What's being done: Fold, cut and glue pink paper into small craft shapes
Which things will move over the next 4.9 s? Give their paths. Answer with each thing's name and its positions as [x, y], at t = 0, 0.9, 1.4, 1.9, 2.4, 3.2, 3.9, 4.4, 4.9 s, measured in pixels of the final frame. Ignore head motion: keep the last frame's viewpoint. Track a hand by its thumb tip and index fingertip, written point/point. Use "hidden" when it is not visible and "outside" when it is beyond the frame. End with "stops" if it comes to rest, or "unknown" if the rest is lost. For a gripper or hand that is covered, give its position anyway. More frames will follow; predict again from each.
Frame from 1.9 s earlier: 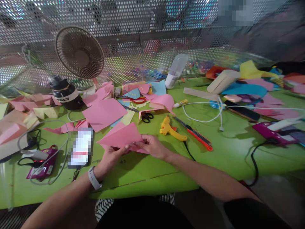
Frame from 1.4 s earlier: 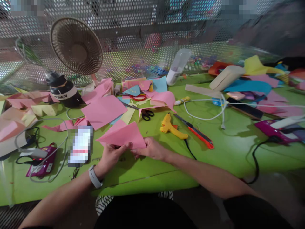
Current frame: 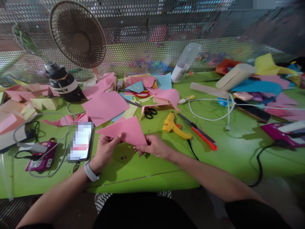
pink folded paper triangle: [125, 130] [114, 121] [123, 127] [116, 121] [121, 128] [131, 130] [130, 143] [129, 140] [131, 142]
left hand: [124, 135]/[123, 139] [123, 134]/[121, 133] [128, 141]/[127, 138] [125, 134]/[123, 133] [129, 140]/[127, 140] [106, 122]/[116, 122] [129, 139]/[129, 138] [123, 135]/[133, 137] [133, 142]/[134, 145]
right hand: [135, 149]/[134, 147] [138, 143]/[139, 143] [136, 145]/[138, 149] [183, 124]/[179, 123] [137, 142]/[138, 145] [139, 147]/[140, 151] [137, 152]/[127, 154] [134, 146]/[130, 136] [131, 148]/[128, 131]

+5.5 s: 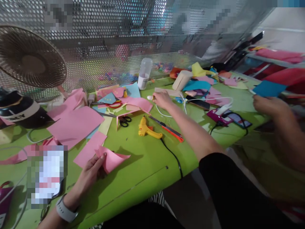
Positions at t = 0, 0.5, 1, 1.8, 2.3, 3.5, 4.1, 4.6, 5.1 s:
pink folded paper triangle: [112, 160] [112, 160] [107, 163] [107, 165] stops
yellow glue stick with white cap: [152, 97] [151, 89] [125, 92] [125, 92] [125, 92] hidden [145, 80] [142, 101] [160, 82]
left hand: [107, 155]/[107, 164] [109, 155]/[108, 164] [103, 152]/[106, 150] [107, 156]/[111, 150] stops
right hand: [152, 100]/[150, 98] [145, 102]/[147, 93] [108, 165]/[101, 151] [110, 160]/[104, 154] [110, 161]/[104, 154] unknown

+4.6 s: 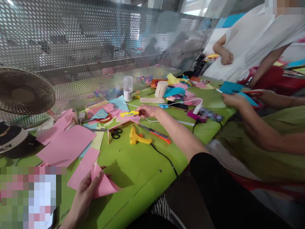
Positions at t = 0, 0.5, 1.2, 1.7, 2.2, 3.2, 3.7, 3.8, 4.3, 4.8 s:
yellow glue stick with white cap: [129, 114] [143, 99] stops
bunch of clear hot glue sticks: [181, 123] [181, 123] [181, 123] [181, 123] [177, 134] [156, 78] [138, 107] [136, 106] [113, 98] [87, 124]
left hand: [105, 172]/[105, 166] [105, 172]/[105, 166] [106, 171]/[105, 166] [106, 171]/[107, 166] [107, 172]/[107, 168] [106, 173]/[109, 170] [105, 173]/[108, 170] [105, 172]/[109, 171] [105, 178]/[111, 176] [105, 178]/[110, 174]
right hand: [135, 109]/[135, 110] [138, 94]/[136, 98] [163, 99]/[164, 104] [166, 117]/[166, 113] [167, 122]/[171, 124] [168, 94]/[169, 95] [136, 109]/[137, 107] [137, 106]/[138, 104] [113, 101]/[112, 104] [83, 116]/[85, 116]

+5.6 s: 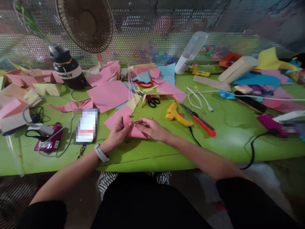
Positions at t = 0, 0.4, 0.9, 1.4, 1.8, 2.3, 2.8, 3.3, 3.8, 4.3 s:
pink folded paper triangle: [134, 128] [136, 122] [136, 127] [134, 125] [134, 120] [131, 127] [133, 133] [133, 132] [134, 124] [135, 125]
left hand: [134, 122]/[133, 120] [128, 118]/[131, 112] [134, 123]/[135, 124] [132, 120]/[133, 122] [132, 118]/[131, 119] [132, 121]/[133, 120] [127, 117]/[128, 119] [128, 117]/[128, 120] [131, 119]/[131, 123] [135, 124]/[138, 123]
right hand: [134, 126]/[134, 125] [140, 121]/[138, 116] [143, 119]/[141, 116] [148, 110]/[145, 110] [152, 114]/[140, 105] [137, 132]/[127, 131] [140, 135]/[129, 135] [138, 136]/[130, 134] [138, 134]/[133, 130] [138, 123]/[141, 128]

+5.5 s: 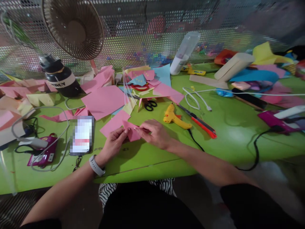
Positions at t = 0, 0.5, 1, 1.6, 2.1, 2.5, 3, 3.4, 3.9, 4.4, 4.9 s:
pink folded paper triangle: [132, 131] [129, 125] [135, 131] [133, 131] [145, 143] [136, 135] [133, 142] [135, 142] [139, 140] [138, 138] [137, 136]
left hand: [131, 131]/[132, 134] [125, 126]/[125, 129] [133, 132]/[134, 134] [132, 136]/[133, 131] [114, 125]/[127, 123] [126, 142]/[122, 133] [127, 147]/[123, 137] [128, 147]/[124, 137] [137, 154]/[138, 149] [135, 148]/[132, 146] [133, 145]/[128, 143]
right hand: [136, 130]/[141, 134] [144, 122]/[143, 118] [141, 134]/[143, 132] [142, 132]/[137, 127] [148, 145]/[144, 148] [162, 132]/[156, 137] [144, 152]/[140, 145] [146, 147]/[140, 145] [145, 149]/[143, 146] [145, 145]/[145, 144] [143, 141]/[145, 141]

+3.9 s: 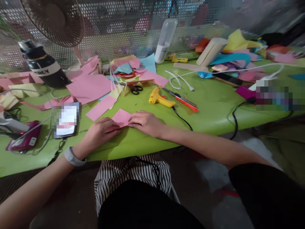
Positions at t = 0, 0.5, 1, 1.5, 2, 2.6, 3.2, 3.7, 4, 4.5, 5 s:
left hand: [119, 130]/[121, 127] [118, 126]/[116, 126] [116, 124]/[113, 125] [116, 123]/[113, 125] [116, 124]/[112, 125] [128, 140]/[125, 122] [133, 147]/[126, 123] [133, 148]/[127, 123] [134, 148]/[127, 123] [124, 133]/[122, 122] [118, 124]/[114, 129]
right hand: [128, 126]/[127, 126] [128, 124]/[129, 124] [127, 121]/[129, 121] [126, 121]/[128, 120] [126, 121]/[128, 120] [127, 121]/[129, 122] [129, 120]/[127, 119] [126, 124]/[130, 124] [136, 122]/[139, 122] [127, 124]/[131, 124] [130, 124]/[133, 124]

